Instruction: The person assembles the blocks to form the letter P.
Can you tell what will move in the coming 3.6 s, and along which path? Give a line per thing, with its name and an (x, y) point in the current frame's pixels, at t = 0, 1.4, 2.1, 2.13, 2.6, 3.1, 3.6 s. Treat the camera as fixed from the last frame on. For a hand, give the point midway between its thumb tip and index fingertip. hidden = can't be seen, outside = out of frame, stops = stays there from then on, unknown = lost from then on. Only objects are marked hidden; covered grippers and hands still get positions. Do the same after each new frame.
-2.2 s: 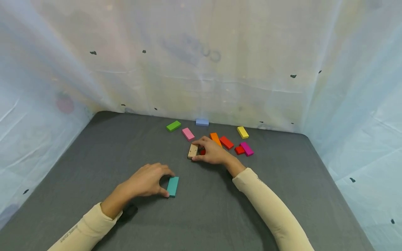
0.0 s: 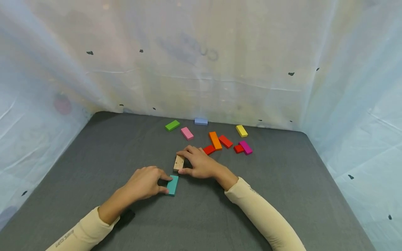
natural wood block: (179, 163) (176, 167) (176, 169) stops
right hand: (174, 163) (173, 169) (172, 170) stops

